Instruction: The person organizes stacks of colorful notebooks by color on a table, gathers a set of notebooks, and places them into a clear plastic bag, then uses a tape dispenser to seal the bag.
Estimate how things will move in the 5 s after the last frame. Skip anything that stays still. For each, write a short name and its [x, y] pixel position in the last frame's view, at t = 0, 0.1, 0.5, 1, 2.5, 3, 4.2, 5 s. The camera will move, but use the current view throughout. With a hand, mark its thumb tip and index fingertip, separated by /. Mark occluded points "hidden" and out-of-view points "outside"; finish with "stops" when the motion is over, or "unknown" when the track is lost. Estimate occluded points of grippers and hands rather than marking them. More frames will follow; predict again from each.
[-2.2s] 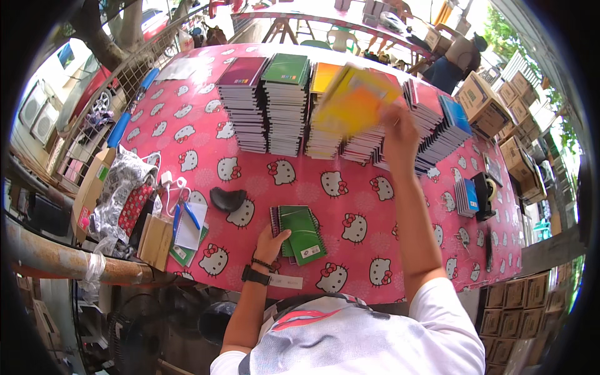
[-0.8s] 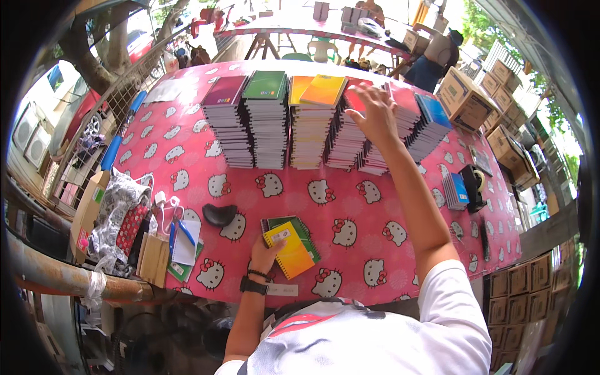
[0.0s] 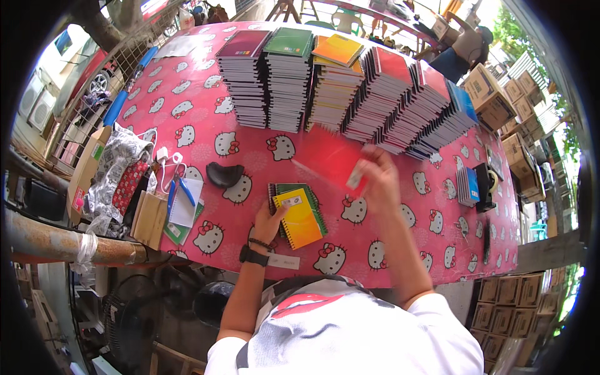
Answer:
bundle of assorted spiral notebooks: [299, 215] [304, 218] [300, 215] [304, 216] [328, 219] [364, 206] [404, 225] [434, 228]
yellow spiral notebook: [298, 218] [303, 228] [299, 237] [302, 238] [320, 241] hidden hidden hidden
red spiral notebook: [333, 159] [312, 197] [299, 208] [304, 211] [321, 228] hidden hidden hidden
pink spiral notebook: [433, 80] [433, 80] [433, 80] [427, 75] [333, 212] [360, 215] [389, 215] hidden
blue spiral notebook: [463, 100] [463, 100] [463, 100] [463, 100] [463, 100] [463, 100] [417, 224] hidden
left hand: [287, 205]/[282, 200] [288, 204]/[282, 198] [293, 209]/[280, 200] [293, 211]/[284, 198] [311, 204]/[299, 200] [360, 226]/[347, 194] [394, 226]/[388, 207] [411, 240]/[411, 210]
right hand: [362, 164]/[364, 152] [328, 209]/[333, 197] [426, 94]/[431, 80] [416, 84]/[424, 79] [348, 220]/[356, 208] [364, 223]/[363, 197] [399, 244]/[407, 231] [424, 244]/[431, 212]

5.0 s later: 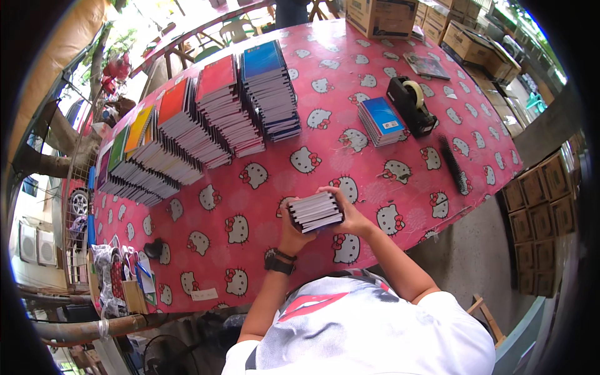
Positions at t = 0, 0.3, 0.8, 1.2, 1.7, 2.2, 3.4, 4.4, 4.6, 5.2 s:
bundle of assorted spiral notebooks: [316, 213] [317, 215] [319, 220] [334, 185] [385, 117] [389, 107] stops
blue spiral notebook: hidden hidden hidden [332, 193] [386, 111] [390, 103] stops
stack of clear plastic bags: hidden hidden hidden hidden hidden hidden hidden [256, 83] [247, 79] [324, 69]
left hand: [319, 229]/[297, 200] [321, 235]/[301, 205] [323, 237]/[307, 210] [326, 211]/[310, 181] [368, 103]/[338, 103] [247, 211]/[246, 208] [211, 236]/[210, 234] [281, 225]/[272, 231] [292, 216]/[282, 221] [287, 215]/[278, 216]
right hand: [328, 230]/[321, 189] [335, 232]/[320, 196] [326, 232]/[326, 191] [340, 193]/[348, 166] [396, 104]/[405, 113] [364, 178]/[363, 180] [250, 253]/[261, 252] [282, 95]/[283, 90] [272, 94]/[272, 91] [352, 73]/[350, 70]

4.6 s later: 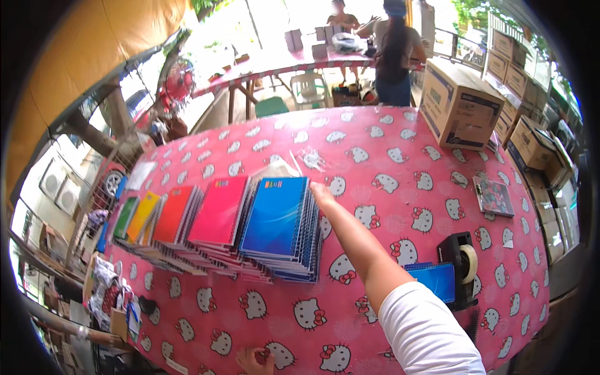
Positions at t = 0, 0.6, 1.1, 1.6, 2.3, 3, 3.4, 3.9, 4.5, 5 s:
stack of clear plastic bags: [286, 169] [372, 197] [362, 287] [252, 348] [216, 344] [235, 346] [246, 339] [249, 335] [235, 335] [242, 333]
left hand: [275, 353]/[266, 350] [274, 344]/[266, 341] [260, 344]/[269, 336] [241, 349]/[250, 343] [208, 351]/[213, 347] [210, 347]/[212, 340] [206, 339]/[204, 333] [198, 331]/[202, 332] [198, 332]/[199, 328] [190, 327]/[201, 326]
right hand: [309, 196]/[311, 191] [403, 213]/[403, 206] [381, 318]/[382, 293] [271, 371]/[276, 361] [218, 350]/[222, 338] [266, 351]/[271, 344] [300, 346]/[305, 329] [230, 354]/[237, 332] [219, 352]/[221, 332] [205, 347]/[204, 342]

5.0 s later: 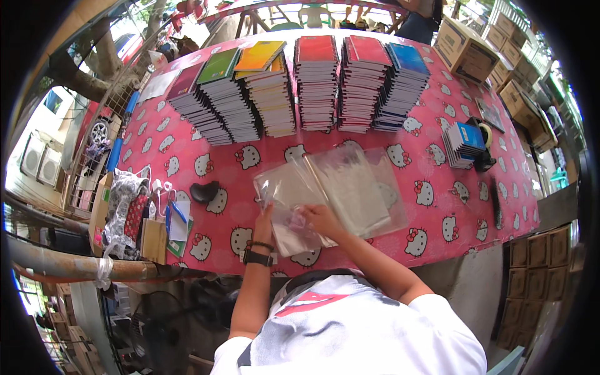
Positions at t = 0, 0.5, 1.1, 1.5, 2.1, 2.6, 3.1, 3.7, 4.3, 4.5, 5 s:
stack of clear plastic bags: [328, 197] [322, 186] [173, 210] stops
single clear plastic bag: [298, 214] [419, 199] [364, 178] [314, 197] [301, 195] [301, 202] [321, 180] [314, 192] [309, 193] [302, 198] [283, 193]
black tape dispenser: [483, 143] [483, 143] [483, 143] [483, 143] [483, 143] [483, 143] [489, 150] [452, 178] [428, 152] stops
left hand: [270, 202]/[278, 201] [278, 199]/[271, 195] [171, 238]/[170, 241] [308, 203]/[306, 203] [265, 201]/[262, 203] [251, 213]/[247, 210] [300, 217]/[297, 198] [300, 211]/[286, 189] [292, 220]/[280, 199] [284, 224]/[274, 203] [309, 215]/[300, 194]
right hand: [297, 217]/[293, 213] [440, 192]/[431, 185] [381, 188]/[377, 181] [315, 212]/[316, 203] [320, 193]/[323, 190] [476, 170]/[486, 169] [493, 161]/[499, 165] [457, 198]/[466, 199] [358, 213]/[359, 191] [339, 223]/[341, 200] [303, 185]/[302, 163]

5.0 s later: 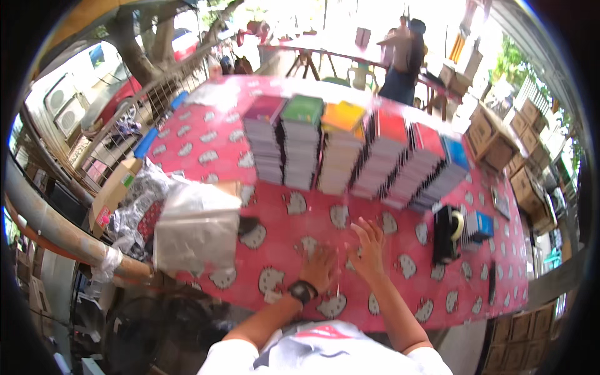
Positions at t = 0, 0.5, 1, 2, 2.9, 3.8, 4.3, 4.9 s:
purple spiral notebook: [264, 107] [269, 108] [263, 112] [292, 219] [328, 247] [321, 269] hidden hidden
green spiral notebook: [303, 109] [303, 109] [303, 109] [308, 109] [337, 268] [339, 280] stops
yellow spiral notebook: [343, 115] [343, 115] [343, 115] [343, 115] [351, 116] [338, 248] [343, 245] [340, 255]
red spiral notebook: [391, 127] [391, 127] [391, 127] [391, 127] [391, 127] [391, 127] [391, 127] [392, 113]
left hand: [337, 272]/[335, 251] [328, 267]/[328, 252] [304, 259]/[304, 249] [283, 219]/[281, 211] [333, 261]/[326, 252] [318, 246]/[319, 246] [330, 257]/[324, 248] [328, 258]/[320, 248]
right hand: [349, 245]/[355, 226] [271, 123]/[271, 118] [267, 129]/[264, 124] [295, 130]/[288, 112] [334, 126]/[337, 120] [349, 272]/[358, 268] [373, 244]/[374, 236] [397, 120]/[401, 113]

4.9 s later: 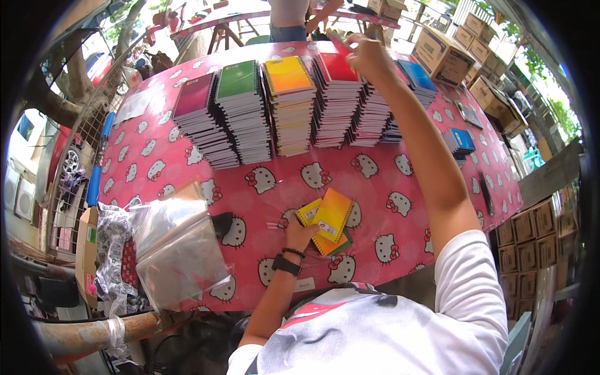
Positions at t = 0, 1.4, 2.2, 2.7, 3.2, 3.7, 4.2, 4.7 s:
yellow spiral notebook: [330, 216] [298, 214] [306, 212] [298, 215] [306, 211] hidden hidden hidden
red spiral notebook: [341, 49] [321, 219] [325, 235] [331, 244] [340, 238] hidden hidden hidden
pink spiral notebook: hidden [390, 65] [345, 208] [330, 214] [337, 210] hidden hidden hidden
blue spiral notebook: [417, 76] [417, 76] [417, 76] [414, 74] [410, 119] [348, 216] [340, 216] [334, 216]
bundle of assorted spiral notebooks: [325, 223] [321, 224] [327, 225] [323, 223] [331, 218] [343, 210] [338, 234] [331, 211]
left hand: [318, 223]/[306, 215] [317, 220]/[307, 210] [303, 213]/[299, 208] [317, 219]/[290, 208] [325, 213]/[301, 203] [346, 231]/[306, 189] [338, 248]/[317, 217] [332, 209]/[314, 199]
right hand: [349, 55]/[350, 46] [375, 89]/[371, 73] [355, 205]/[360, 204] [404, 92]/[415, 80] [435, 143]/[429, 144] [354, 224]/[350, 197] [349, 247]/[342, 209] [335, 206]/[333, 192]

